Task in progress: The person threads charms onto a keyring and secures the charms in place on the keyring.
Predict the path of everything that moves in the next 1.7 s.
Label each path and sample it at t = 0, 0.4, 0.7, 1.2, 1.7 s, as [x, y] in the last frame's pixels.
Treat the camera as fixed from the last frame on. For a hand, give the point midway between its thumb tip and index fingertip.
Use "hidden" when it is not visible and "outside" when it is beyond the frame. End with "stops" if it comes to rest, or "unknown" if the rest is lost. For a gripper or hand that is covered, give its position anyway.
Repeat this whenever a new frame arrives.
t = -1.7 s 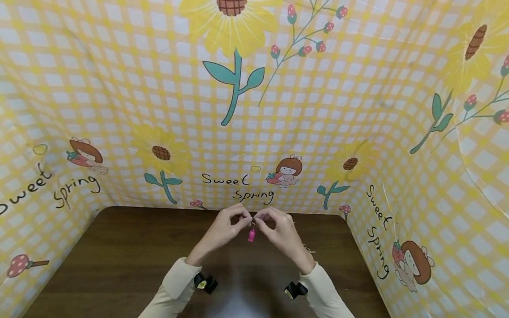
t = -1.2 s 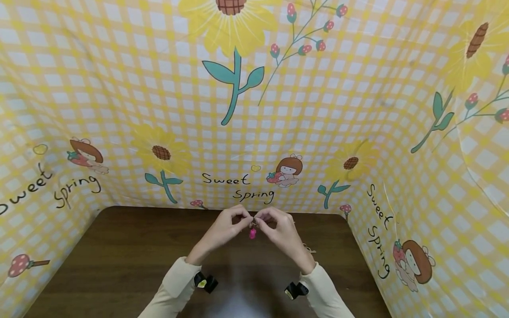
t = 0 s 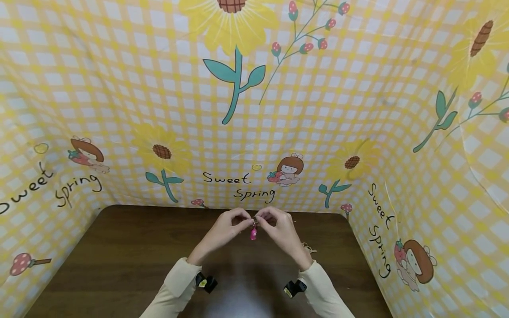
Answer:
keyring with pink charm: [254, 231] [259, 233] [263, 234] [274, 241] [281, 245]
left hand: [245, 221] [237, 221] [232, 224] [226, 229] [223, 231]
right hand: [248, 216] [252, 219] [257, 221] [269, 228] [278, 234]

